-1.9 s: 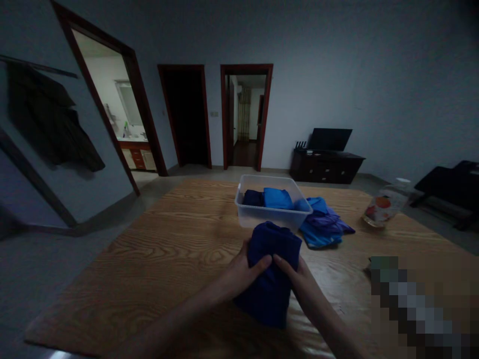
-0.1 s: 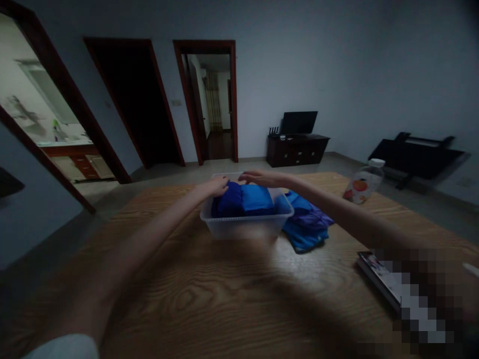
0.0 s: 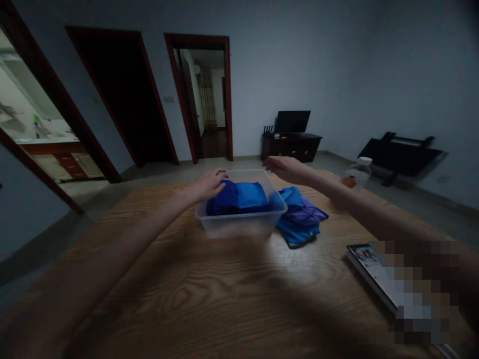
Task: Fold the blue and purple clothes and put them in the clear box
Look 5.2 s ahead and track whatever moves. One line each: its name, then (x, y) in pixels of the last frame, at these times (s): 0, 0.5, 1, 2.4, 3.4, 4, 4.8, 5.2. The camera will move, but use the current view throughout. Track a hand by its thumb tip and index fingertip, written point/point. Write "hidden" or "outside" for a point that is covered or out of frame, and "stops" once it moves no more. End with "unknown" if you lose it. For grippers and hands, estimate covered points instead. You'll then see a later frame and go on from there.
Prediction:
bright blue garment: (290, 197) (292, 203) (294, 184) (245, 335) outside (283, 342) (251, 326) (253, 320)
left hand: (226, 186)/(229, 180) (253, 275)/(262, 266) (236, 329)/(250, 307) unknown
right hand: (266, 170)/(264, 171) (289, 210)/(289, 196) (303, 171)/(304, 172) (281, 327)/(259, 281) (245, 322)/(249, 321) (337, 287)/(326, 278) (301, 317)/(287, 280) (308, 297)/(297, 266)

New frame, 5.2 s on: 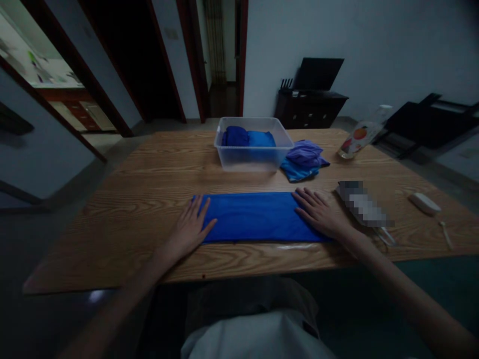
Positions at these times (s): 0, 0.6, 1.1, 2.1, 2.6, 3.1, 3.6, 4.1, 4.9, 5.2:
bright blue garment: (256, 216) (263, 217) (267, 215) (273, 221) (271, 218) (252, 218) stops
left hand: (213, 219)/(206, 199) (206, 210)/(195, 196) (211, 207)/(212, 192) (251, 204)/(252, 195) (244, 196)/(244, 194) (244, 196)/(243, 195) (244, 197)/(244, 195) (258, 212)/(250, 202) (258, 216)/(257, 201) (243, 201)/(242, 188)
right hand: (298, 210)/(293, 193) (237, 244)/(239, 217) (231, 248)/(231, 221) (313, 227)/(320, 236) (313, 210)/(325, 215) (256, 222)/(257, 207) (271, 227)/(266, 216) (277, 215)/(285, 206) (272, 235)/(262, 227) (280, 223)/(272, 211)

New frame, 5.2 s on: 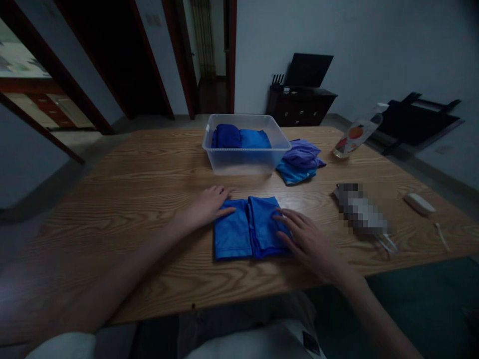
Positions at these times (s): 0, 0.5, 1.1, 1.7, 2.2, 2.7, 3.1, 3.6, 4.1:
bright blue garment: (251, 227) (252, 231) (249, 248) (245, 198) (243, 241) (241, 242) (241, 243) (242, 240) (252, 241)
left hand: (237, 210)/(236, 194) (234, 217)/(233, 212) (220, 280)/(230, 273) (217, 225)/(217, 220) (214, 230)/(205, 219) (217, 239)/(203, 220) (224, 238)/(215, 218) (219, 224)/(217, 210) (226, 223)/(222, 208)
right hand: (279, 234)/(270, 220) (269, 208)/(267, 204) (289, 270)/(280, 270) (281, 206)/(279, 201) (270, 226)/(268, 217) (262, 230)/(267, 210) (255, 235)/(263, 210) (274, 225)/(265, 211) (285, 225)/(274, 204)

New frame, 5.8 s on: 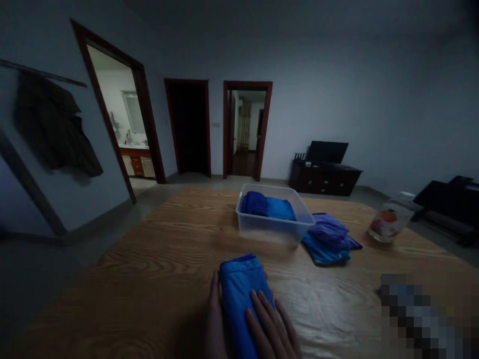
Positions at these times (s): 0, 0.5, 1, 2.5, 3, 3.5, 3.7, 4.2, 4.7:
bright blue garment: (245, 297) (284, 312) (280, 320) (284, 210) stops
purple T-shirt with white lettering: (329, 231) (329, 231) (329, 231) (329, 231) (329, 231) (329, 225) (335, 227) (348, 269) outside
left hand: (246, 279)/(253, 268) (260, 295)/(258, 275) (281, 305)/(272, 292) unknown
right hand: (251, 348)/(247, 313) (315, 324)/(294, 294) (288, 290)/(275, 259) (281, 198)/(281, 192) (280, 206)/(279, 201) (325, 223)/(327, 220) (332, 215)/(337, 217) (357, 215)/(343, 211) (275, 300)/(266, 288)

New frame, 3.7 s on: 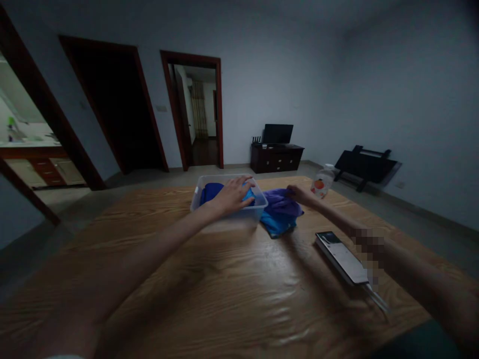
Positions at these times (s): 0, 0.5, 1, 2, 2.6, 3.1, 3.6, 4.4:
purple T-shirt with white lettering: (283, 203) (285, 254) outside outside (237, 251) (198, 242) (223, 343) (226, 329)
left hand: (253, 198)/(255, 186) (262, 234)/(259, 215) (221, 322)/(232, 290) (215, 213)/(217, 196) (186, 186)/(189, 175) (130, 176)/(142, 156) unknown
right hand: (281, 193)/(285, 194) (290, 197)/(282, 193) (231, 294)/(225, 282) (242, 200)/(237, 195) (269, 152)/(267, 147) (316, 155)/(298, 143) outside (253, 253)/(241, 246)

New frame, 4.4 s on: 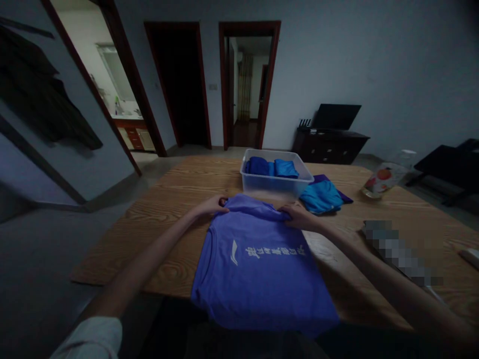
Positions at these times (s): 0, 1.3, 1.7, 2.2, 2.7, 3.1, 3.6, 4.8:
right hand: (288, 222)/(277, 214) (283, 212)/(283, 211) (289, 209)/(288, 208) (290, 215)/(286, 210) (293, 219)/(287, 212) (291, 214)/(287, 211) (294, 209)/(292, 214) (272, 211)/(273, 212)

